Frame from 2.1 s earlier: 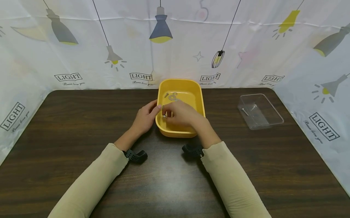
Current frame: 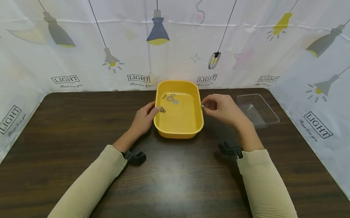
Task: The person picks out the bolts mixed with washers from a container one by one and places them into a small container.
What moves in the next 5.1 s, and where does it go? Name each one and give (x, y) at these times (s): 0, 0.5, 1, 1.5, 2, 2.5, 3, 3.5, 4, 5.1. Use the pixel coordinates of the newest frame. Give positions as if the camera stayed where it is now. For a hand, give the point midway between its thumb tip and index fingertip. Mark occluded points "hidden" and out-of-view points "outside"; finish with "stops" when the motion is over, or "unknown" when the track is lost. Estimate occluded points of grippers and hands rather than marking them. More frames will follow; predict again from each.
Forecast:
silver bolt: (203, 107) (209, 105) (209, 106) (210, 108) (209, 109) (209, 109) (224, 101) (244, 99) (248, 101) (247, 107)
right hand: (207, 107) (213, 106) (213, 107) (213, 108) (213, 110) (213, 109) (227, 103) (247, 99) (252, 103) (250, 108)

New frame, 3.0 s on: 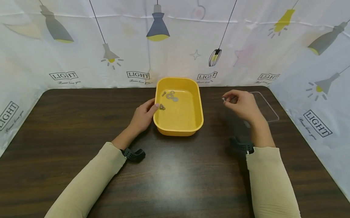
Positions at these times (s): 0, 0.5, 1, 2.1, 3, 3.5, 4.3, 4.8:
silver bolt: (224, 99) (245, 97) (250, 100) (248, 106) (247, 108) (246, 108) (237, 112) (237, 112)
right hand: (227, 101) (247, 98) (252, 101) (250, 106) (248, 108) (248, 108) (243, 98) (235, 97)

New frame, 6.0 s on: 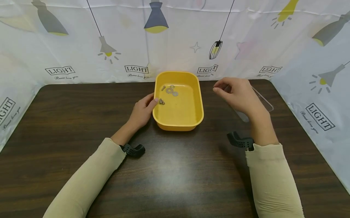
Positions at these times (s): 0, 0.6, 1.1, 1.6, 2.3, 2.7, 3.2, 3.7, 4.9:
right hand: (217, 90) (204, 95) (193, 103) (181, 118) (174, 119) (174, 122) (171, 123) stops

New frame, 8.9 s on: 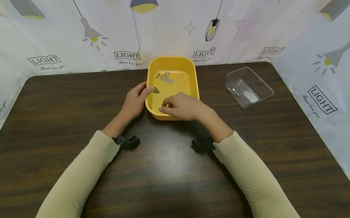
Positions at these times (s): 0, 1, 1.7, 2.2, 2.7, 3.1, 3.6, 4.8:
right hand: (166, 111) (165, 111) (165, 110) (166, 107) (177, 94) (189, 84) (186, 81) (160, 91)

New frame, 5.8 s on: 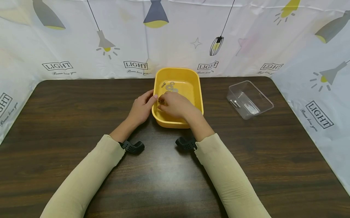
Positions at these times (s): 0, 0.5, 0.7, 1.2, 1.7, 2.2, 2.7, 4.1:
silver bolt: (162, 102) (164, 101) (166, 101) (170, 102) (177, 100) (184, 97) (236, 87) (243, 95)
right hand: (163, 105) (171, 104) (173, 103) (177, 104) (180, 107) (189, 99) (239, 88) (246, 95)

